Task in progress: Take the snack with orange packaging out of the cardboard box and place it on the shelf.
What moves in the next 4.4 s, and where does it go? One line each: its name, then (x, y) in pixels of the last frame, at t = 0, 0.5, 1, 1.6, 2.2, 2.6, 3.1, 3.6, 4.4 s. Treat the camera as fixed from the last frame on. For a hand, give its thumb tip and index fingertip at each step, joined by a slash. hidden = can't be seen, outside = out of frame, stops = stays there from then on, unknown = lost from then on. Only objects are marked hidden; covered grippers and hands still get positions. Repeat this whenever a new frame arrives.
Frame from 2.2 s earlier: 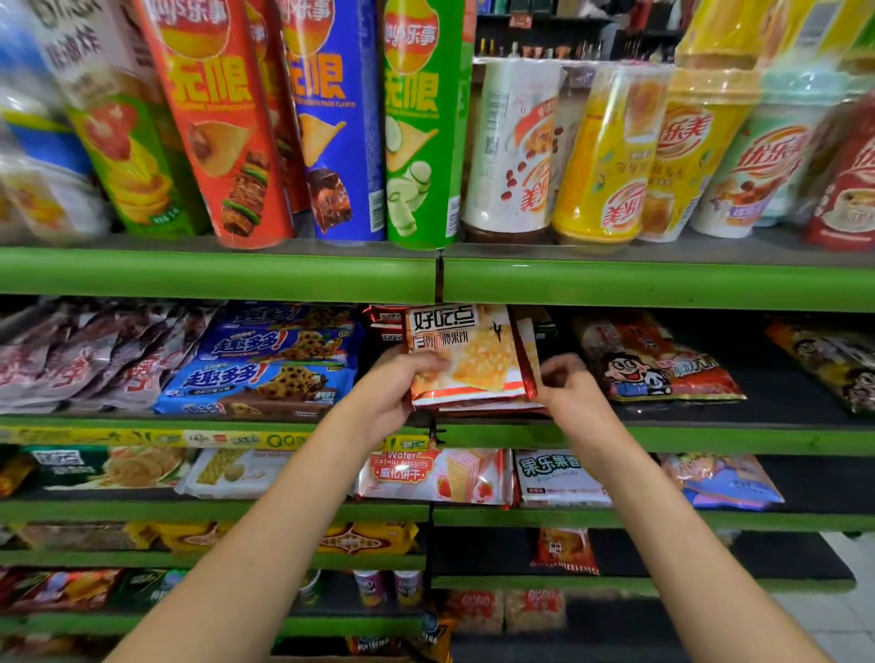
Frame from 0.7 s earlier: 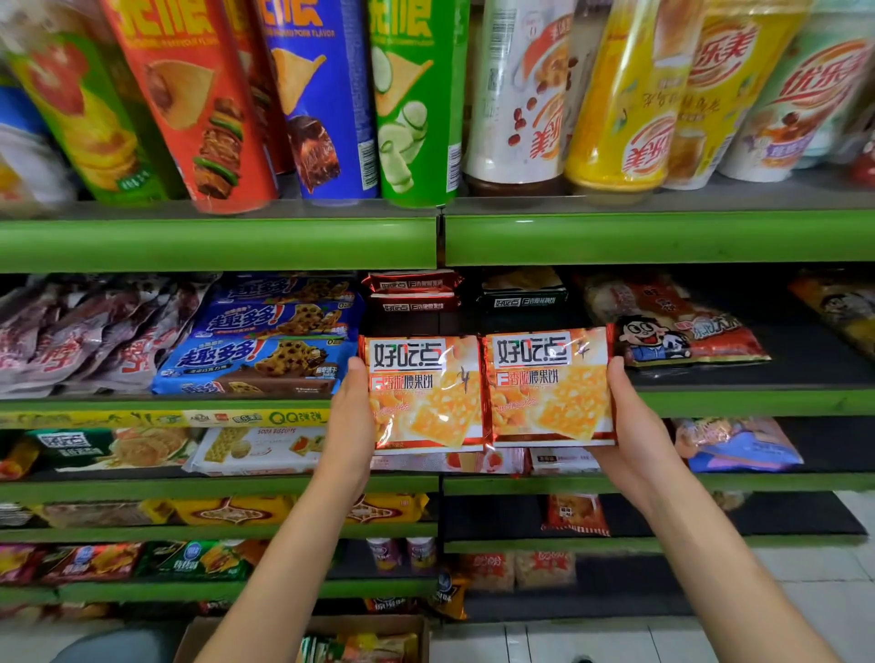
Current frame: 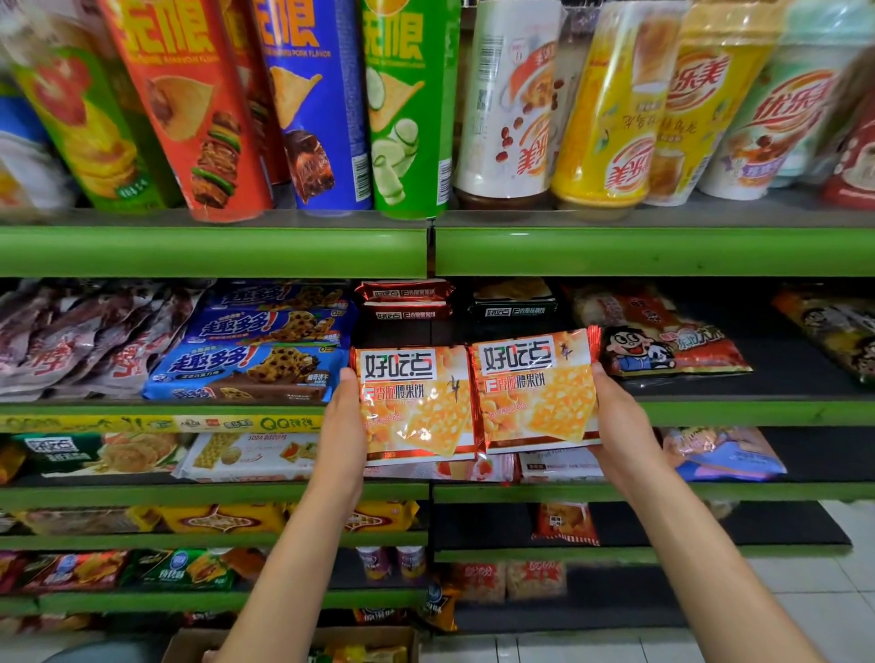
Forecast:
orange cracker packet: (416, 402) (415, 403) (415, 405) (416, 407) (417, 409) (416, 405) (442, 349) (431, 322) (401, 312)
orange cracker packet: (536, 390) (539, 392) (538, 393) (539, 395) (538, 396) (538, 392) (538, 364) (439, 365) (414, 357)
left hand: (344, 371)/(380, 376) (346, 371)/(381, 377) (345, 372)/(381, 377) (348, 373)/(376, 378) (349, 374)/(379, 379) (388, 381)/(381, 378) (418, 347)/(429, 349) (404, 304)/(419, 322) (396, 352)/(402, 299)
right hand: (588, 362)/(561, 367) (588, 366)/(563, 368) (588, 368)/(560, 372) (586, 367)/(561, 370) (586, 368)/(559, 368) (586, 363)/(557, 371) (558, 350)/(570, 329) (482, 312)/(460, 321) (423, 380)/(440, 313)

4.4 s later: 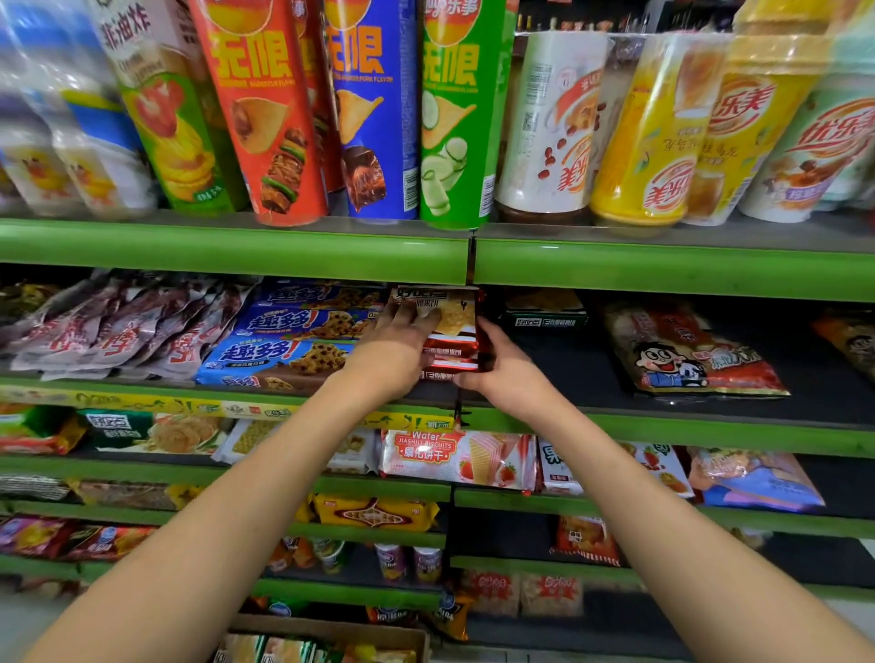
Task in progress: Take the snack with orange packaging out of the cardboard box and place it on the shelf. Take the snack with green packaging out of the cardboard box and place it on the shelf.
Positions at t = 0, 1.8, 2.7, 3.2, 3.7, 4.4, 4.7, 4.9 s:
orange cracker packet: (444, 361) hidden hidden hidden hidden (432, 375) stops
stack of green cracker packets: hidden outside outside outside (154, 657) (438, 627) (507, 603) (483, 534)
left hand: (428, 355)/(436, 305) outside outside outside outside (339, 639)/(377, 650) (433, 651)/(469, 653) (423, 578)/(467, 580)
right hand: (452, 383)/(472, 320) outside outside outside (168, 629)/(196, 628) (500, 656)/outside (601, 599)/(542, 617) (575, 519)/(514, 531)

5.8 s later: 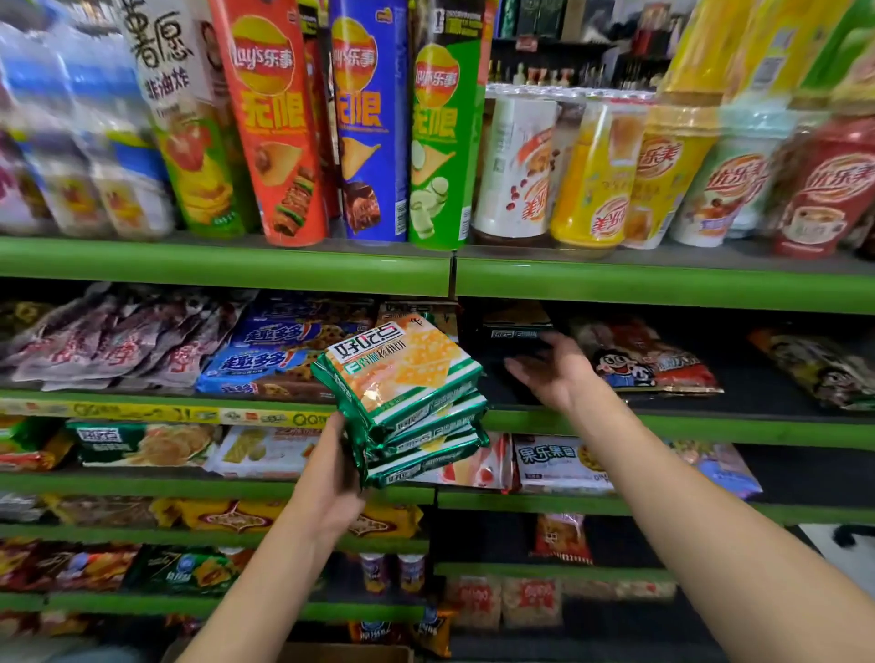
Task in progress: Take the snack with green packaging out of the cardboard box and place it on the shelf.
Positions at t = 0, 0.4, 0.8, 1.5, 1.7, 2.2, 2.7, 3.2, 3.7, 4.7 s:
stack of green cracker packets: (402, 392) (398, 386) (397, 388) (395, 386) (393, 387) (393, 388) (391, 386) (393, 387) (392, 404) (383, 406)
green cracker packet: (517, 323) (499, 321) (506, 322) (543, 403) (541, 409) stops
left hand: (345, 409)/(380, 410) (349, 392)/(384, 391) (349, 391)/(388, 386) (339, 391)/(371, 389) (333, 394)/(369, 391) (333, 394)/(364, 391) (334, 392)/(366, 389) (334, 396)/(365, 392) (331, 412)/(358, 411) (335, 418)/(362, 415)
right hand: (533, 335)/(521, 339) (527, 305)/(523, 308) (507, 316)/(505, 311) (532, 447)/(530, 441) (534, 453)/(560, 449) (535, 456)/(527, 451) (537, 458)/(539, 457) (537, 461)/(540, 459) stops

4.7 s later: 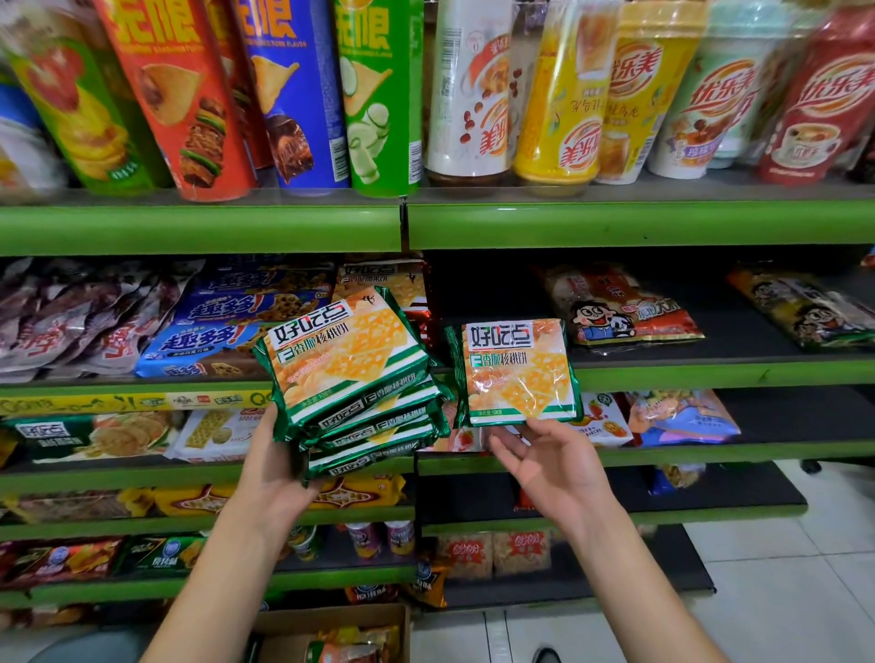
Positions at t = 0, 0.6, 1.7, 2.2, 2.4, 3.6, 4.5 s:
stack of green cracker packets: (350, 377) (349, 376) (347, 375) (350, 376) (348, 376) (351, 375) (371, 409)
green cracker packet: (515, 372) (515, 373) (514, 352) (502, 332) (503, 333) (479, 275) (464, 273)
right hand: (516, 424)/(520, 426) (516, 425)/(521, 431) (517, 383)/(518, 381) (516, 355)/(498, 377) (518, 366)/(511, 385) (476, 301)/(448, 275) (415, 361)/(455, 380)

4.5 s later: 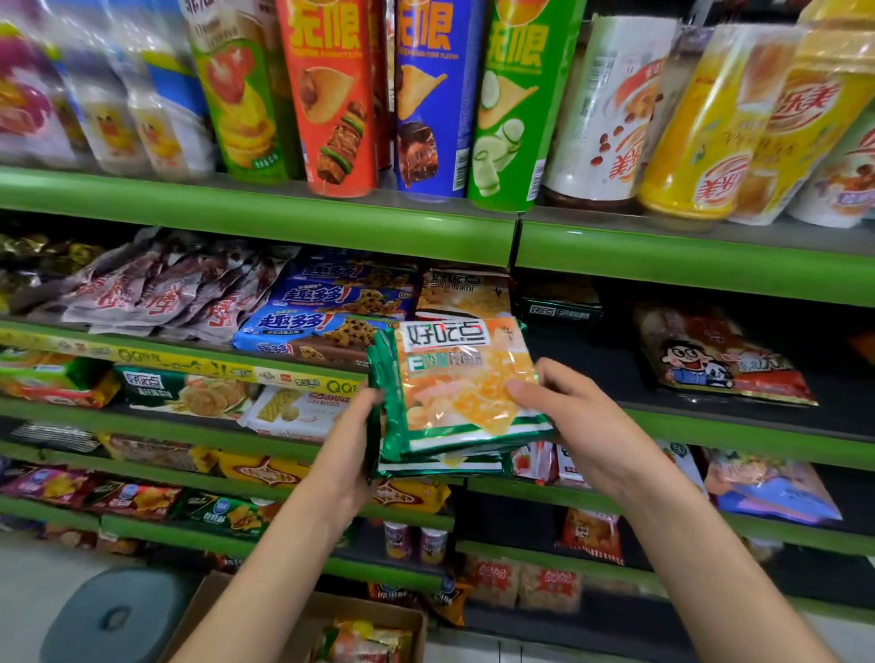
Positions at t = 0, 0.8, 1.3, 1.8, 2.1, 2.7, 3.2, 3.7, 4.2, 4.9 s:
stack of green cracker packets: (444, 417) (379, 366) (395, 367) (396, 365) (396, 365) (395, 364) (395, 367) (393, 365) (401, 361) (409, 361)
green cracker packet: (462, 383) (549, 391) (559, 387) (563, 382) (563, 382) (566, 386) (572, 377) (574, 301) (565, 295) (561, 291)
left hand: (387, 386)/(416, 385) (321, 355)/(340, 335) (343, 352)/(363, 346) (345, 352)/(366, 346) (342, 351)/(370, 344) (343, 352)/(372, 347) (344, 353)/(376, 352) (343, 350)/(373, 344) (345, 345)/(375, 344) (353, 348)/(384, 348)
right hand: (504, 379)/(543, 405) (585, 421)/(597, 375) (599, 417)/(604, 371) (603, 410)/(606, 367) (604, 410)/(607, 372) (609, 414)/(609, 378) (611, 409)/(605, 378) (608, 291)/(603, 284) (567, 299)/(601, 293) (571, 295)/(607, 287)

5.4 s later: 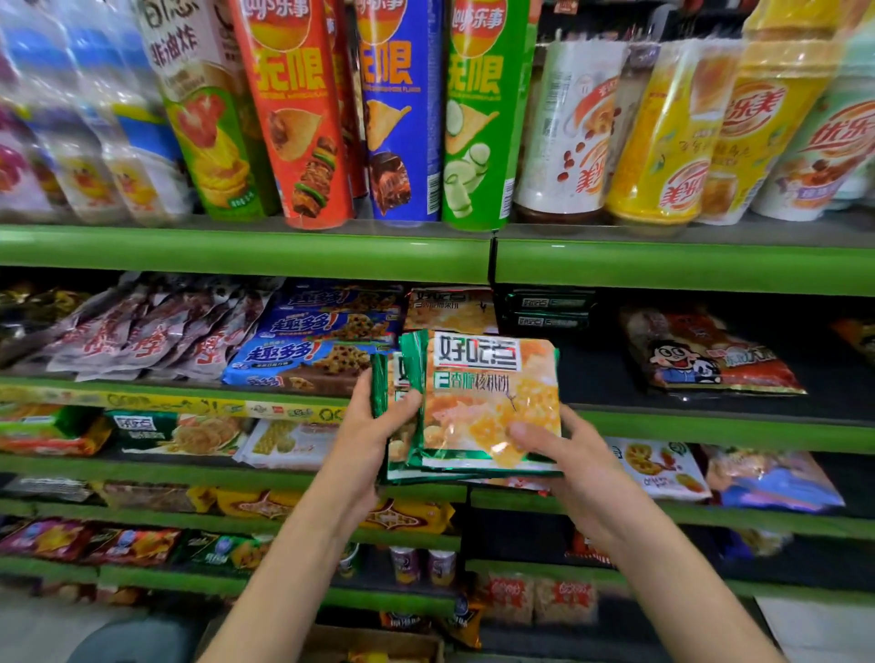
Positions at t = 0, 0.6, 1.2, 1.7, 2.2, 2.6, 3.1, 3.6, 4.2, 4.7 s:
stack of green cracker packets: (410, 424) (431, 425) (424, 422) (413, 418) (426, 423) (430, 424) (435, 425) (441, 420) (448, 416) (535, 439)
green cracker packet: (485, 402) (585, 426) (572, 427) (576, 420) (570, 422) (577, 428) (585, 429) (594, 426) (636, 410) (558, 401)
left hand: (429, 397)/(397, 365) (352, 384)/(379, 375) (353, 382)/(364, 371) (341, 380)/(371, 370) (361, 381)/(372, 372) (362, 386)/(380, 376) (365, 384)/(381, 378) (377, 378)/(387, 368) (402, 369)/(397, 350) (491, 364)/(537, 376)
right hand: (506, 431)/(507, 405) (649, 418)/(612, 412) (630, 423)/(597, 415) (636, 422)/(603, 413) (623, 422)/(596, 411) (627, 427)/(601, 419) (634, 433)/(608, 421) (652, 430)/(621, 419) (686, 422)/(662, 415) (609, 409)/(589, 406)

